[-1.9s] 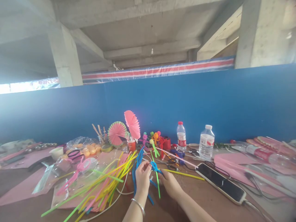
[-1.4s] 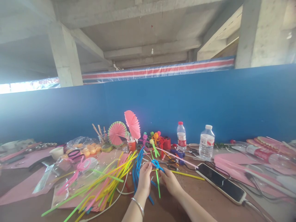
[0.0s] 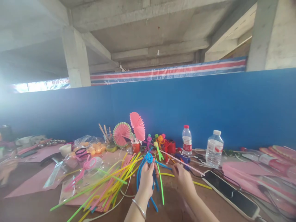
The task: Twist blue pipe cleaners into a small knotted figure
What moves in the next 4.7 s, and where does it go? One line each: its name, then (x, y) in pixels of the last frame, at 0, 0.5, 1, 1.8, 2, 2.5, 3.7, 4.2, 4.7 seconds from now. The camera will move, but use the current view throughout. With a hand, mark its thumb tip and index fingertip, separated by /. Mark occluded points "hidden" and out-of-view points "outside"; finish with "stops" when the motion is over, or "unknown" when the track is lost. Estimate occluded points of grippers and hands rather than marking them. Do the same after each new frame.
knotted blue pipe cleaner figure: (148, 160) (150, 133) (143, 130) (166, 139) (161, 136) (163, 134) (166, 135) (162, 140) (160, 141)
single blue pipe cleaner: (164, 166) (183, 124) (162, 147) (175, 138) (192, 144) (198, 141) (194, 149) (196, 150) (185, 153)
left hand: (155, 161)/(155, 161) (157, 134)/(156, 137) (146, 129)/(147, 131) (171, 142)/(171, 145) (168, 137)/(165, 133) (163, 134)/(164, 132) (166, 137)/(166, 132) (164, 139)/(164, 137) (163, 140)/(163, 138)
right hand: (173, 166)/(172, 171) (198, 124)/(197, 126) (180, 155)/(175, 157) (180, 138)/(170, 135) (184, 138)/(179, 136) (172, 132)/(172, 133) (172, 138)/(171, 139) (169, 141)/(168, 142) (168, 141)/(165, 144)

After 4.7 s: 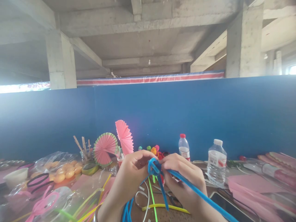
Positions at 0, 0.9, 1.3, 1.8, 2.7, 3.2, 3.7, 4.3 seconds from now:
knotted blue pipe cleaner figure: (154, 168) (152, 178) (148, 185) (150, 189) (153, 183) (156, 177) (154, 174) (152, 175)
single blue pipe cleaner: (199, 192) (192, 195) (192, 201) (204, 198) (198, 201) (196, 193) (211, 188) (204, 191)
left hand: (158, 164)/(158, 161) (154, 165)/(157, 172) (153, 173)/(155, 185) (154, 174)/(146, 168) (157, 170)/(141, 166) (157, 173)/(147, 167) (155, 170)/(144, 164) (158, 169)/(146, 162)
right hand: (167, 167)/(164, 174) (164, 174)/(158, 174) (160, 179)/(157, 183) (160, 187)/(154, 182) (162, 182)/(161, 182) (166, 168)/(164, 176) (167, 169)/(162, 168) (166, 172)/(164, 174)

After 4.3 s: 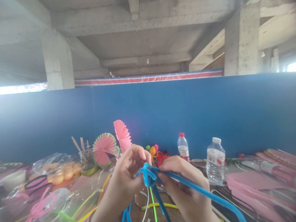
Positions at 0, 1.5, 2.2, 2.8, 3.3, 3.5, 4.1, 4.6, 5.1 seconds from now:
knotted blue pipe cleaner figure: (148, 175) (148, 155) (153, 158) (165, 174) (156, 156) (156, 156) (156, 157) (159, 158) (152, 152)
single blue pipe cleaner: (201, 190) (193, 181) (172, 190) (176, 143) (182, 140) (181, 139) (195, 152) (195, 150) (204, 157)
left hand: (154, 169)/(143, 162) (152, 160)/(141, 150) (147, 164)/(150, 162) (164, 183)/(157, 167) (158, 162)/(152, 150) (158, 162)/(153, 152) (157, 159)/(154, 153) (158, 163)/(157, 156) (152, 152)/(148, 147)
right hand: (163, 172)/(161, 174) (165, 162)/(164, 162) (162, 177)/(164, 181) (166, 150)/(169, 154) (157, 156)/(163, 160) (154, 159)/(160, 162) (156, 162)/(157, 151) (158, 159)/(160, 157) (170, 153)/(169, 155)

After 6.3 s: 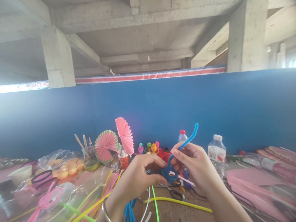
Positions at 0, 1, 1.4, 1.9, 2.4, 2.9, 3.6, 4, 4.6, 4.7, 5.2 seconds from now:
knotted blue pipe cleaner figure: (168, 175) (157, 151) (154, 149) (157, 155) (164, 177) (161, 154) (157, 151) (155, 150) (158, 157) (158, 159) (160, 163)
single blue pipe cleaner: (186, 142) (181, 166) (175, 168) (172, 165) (171, 154) hidden hidden hidden hidden hidden hidden
left hand: (167, 183)/(166, 171) (158, 155)/(155, 144) (153, 153)/(153, 144) (155, 160)/(159, 155) (162, 185)/(167, 171) (162, 157)/(158, 150) (158, 155)/(154, 149) (157, 154)/(151, 148) (159, 163)/(157, 157) (159, 165)/(158, 157) (163, 170)/(163, 160)
right hand: (171, 148)/(173, 153) (161, 155)/(158, 161) (162, 159)/(159, 161) (162, 163)/(163, 167) (163, 162)/(166, 161) (167, 152)/(163, 153) (164, 156)/(158, 155) (166, 156)/(160, 151) (163, 160)/(160, 169) (162, 162)/(161, 170) (161, 163)/(165, 164)

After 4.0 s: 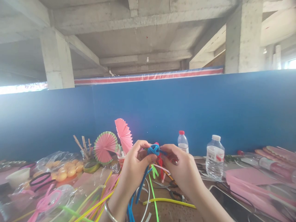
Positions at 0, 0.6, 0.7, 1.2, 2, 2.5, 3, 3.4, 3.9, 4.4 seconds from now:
knotted blue pipe cleaner figure: (154, 150) (157, 158) (157, 160) (159, 164) (160, 155) (159, 157) (161, 157) (162, 158) (161, 158) (160, 156)
left hand: (156, 154)/(151, 149) (158, 163)/(156, 158) (158, 166)/(157, 158) (162, 170)/(162, 160) (161, 161)/(159, 149) (158, 160)/(161, 149) (161, 161)/(164, 151) (163, 162)/(165, 151) (163, 162)/(165, 152) (160, 158)/(159, 147)
right hand: (165, 156)/(159, 151) (162, 161)/(159, 169) (161, 162)/(160, 171) (160, 164)/(164, 164) (161, 157)/(165, 161) (164, 161)/(164, 156) (168, 161)/(165, 163) (170, 163)/(171, 169) (170, 163)/(170, 169) (168, 158)/(162, 156)

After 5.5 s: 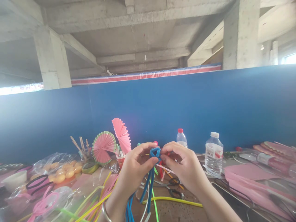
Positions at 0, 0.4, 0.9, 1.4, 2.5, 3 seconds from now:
knotted blue pipe cleaner figure: (155, 154) (155, 153) (158, 158) (160, 164) (144, 149) (152, 155)
left hand: (158, 157)/(156, 147) (157, 155)/(156, 146) (158, 162)/(159, 153) (160, 169)/(162, 165) (139, 146)/(140, 139) (137, 147)/(139, 146)
right hand: (163, 155)/(161, 158) (163, 157)/(165, 164) (162, 157)/(163, 161) (167, 159)/(168, 153) (146, 163)/(142, 164) (153, 167)/(151, 171)

